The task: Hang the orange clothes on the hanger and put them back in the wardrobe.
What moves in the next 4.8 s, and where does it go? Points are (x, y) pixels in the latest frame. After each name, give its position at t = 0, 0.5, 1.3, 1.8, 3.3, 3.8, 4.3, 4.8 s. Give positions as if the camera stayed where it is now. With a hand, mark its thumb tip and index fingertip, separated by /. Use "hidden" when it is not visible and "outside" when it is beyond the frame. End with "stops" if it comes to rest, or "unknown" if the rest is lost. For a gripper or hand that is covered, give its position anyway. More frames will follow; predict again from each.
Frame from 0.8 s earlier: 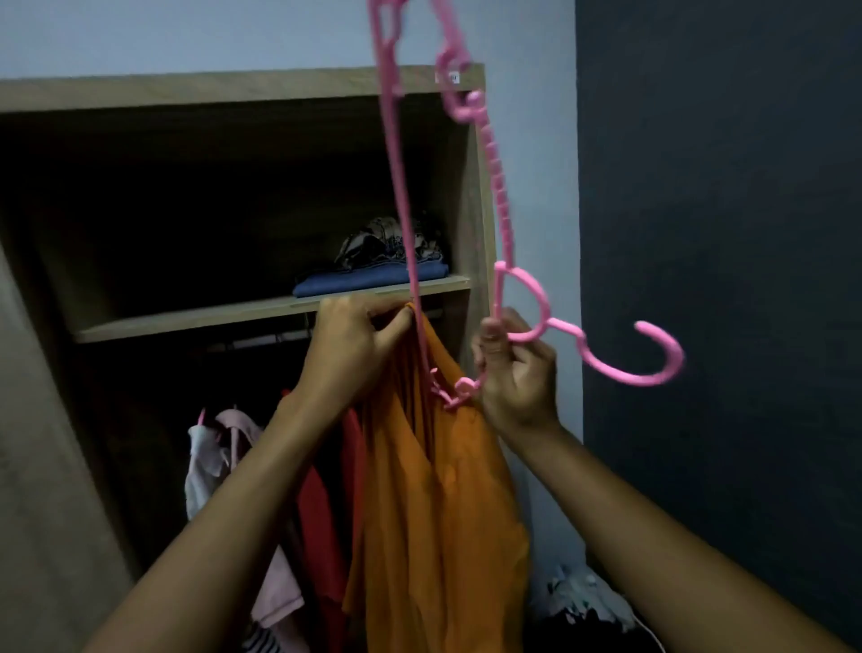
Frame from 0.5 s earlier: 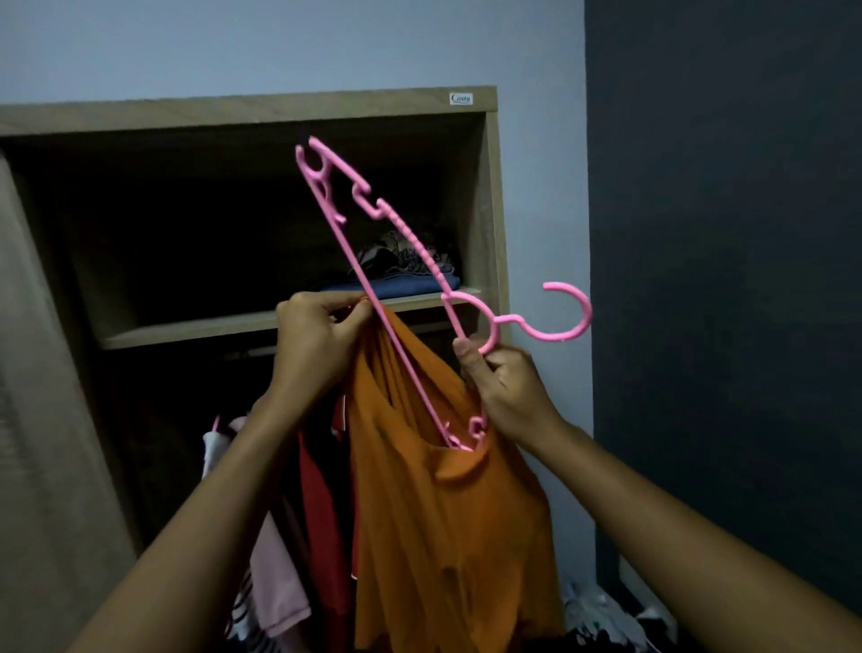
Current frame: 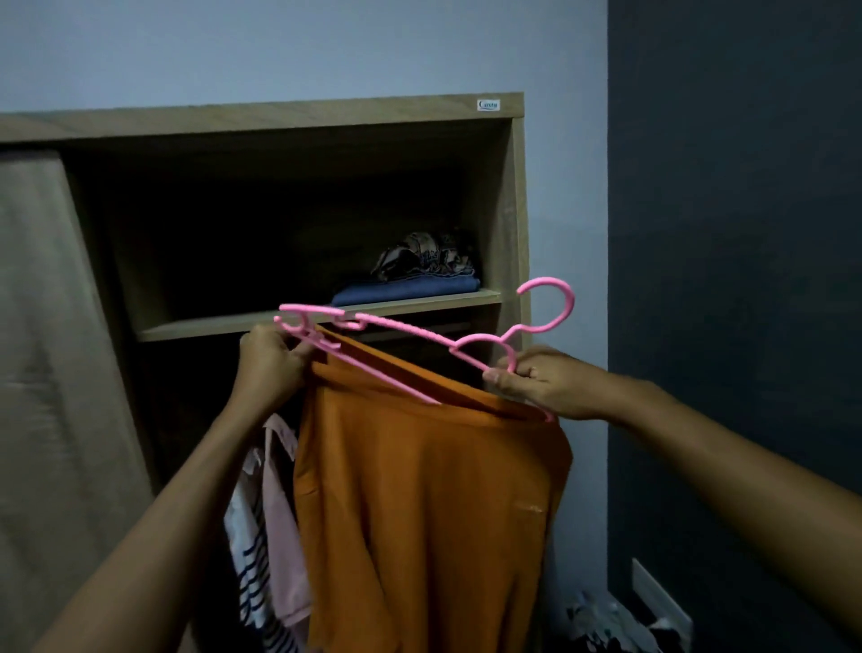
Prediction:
orange T-shirt: (428, 512) (456, 508) (505, 530) (459, 545) (413, 547) (438, 561) (432, 573) (458, 576)
pink plastic hanger: (478, 361) (467, 352) (474, 397) (432, 379) (379, 390) (409, 392) (408, 401) (410, 419)
left hand: (315, 334)/(321, 337) (293, 350)/(299, 344) (349, 357)/(356, 354) (378, 366)/(369, 398) (320, 369)/(327, 400) (320, 421)/(334, 410) (340, 421)/(342, 432) (351, 430)/(358, 437)
right hand: (487, 372)/(512, 402) (473, 361)/(520, 380) (486, 398)/(541, 420) (445, 374)/(487, 404) (455, 377)/(455, 401) (485, 379)/(480, 401) (482, 388)/(480, 406) (488, 398)/(490, 435)

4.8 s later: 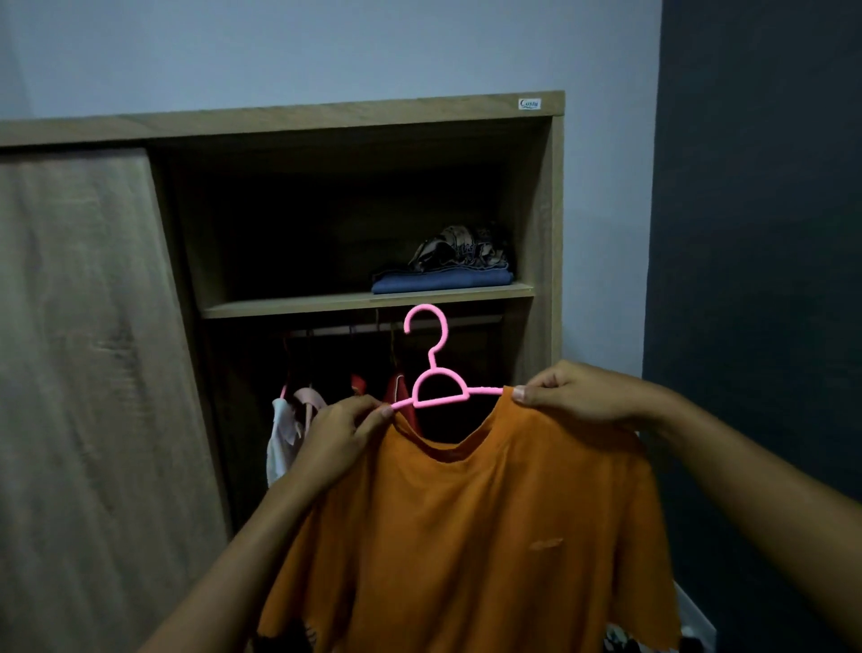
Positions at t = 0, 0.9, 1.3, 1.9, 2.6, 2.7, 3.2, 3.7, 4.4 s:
orange T-shirt: (478, 545) (476, 498) (459, 476) (460, 476) (451, 489) stops
pink plastic hanger: (440, 399) (447, 369) (454, 343) (448, 355) (446, 361) (446, 361) hidden hidden hidden
wooden sliding wardrobe door: (97, 404) (97, 404) (97, 404) (97, 404) (97, 404) (97, 404) (86, 418) (67, 452) (115, 448)
left hand: (386, 406)/(392, 413) (427, 394)/(406, 378) (414, 384)/(394, 366) (410, 392)/(403, 380) (355, 387)/(344, 374) (323, 386)/(311, 371) (183, 411)/(158, 390) (183, 416)/(164, 391) (232, 414)/(212, 391)
right hand: (515, 382)/(514, 418) (459, 397)/(461, 406) (456, 366)/(453, 375) (453, 375)/(454, 389) (410, 412)/(409, 409) (375, 434)/(375, 434) (231, 581)/(232, 599) (206, 592)/(222, 621) (265, 603)/(262, 626)

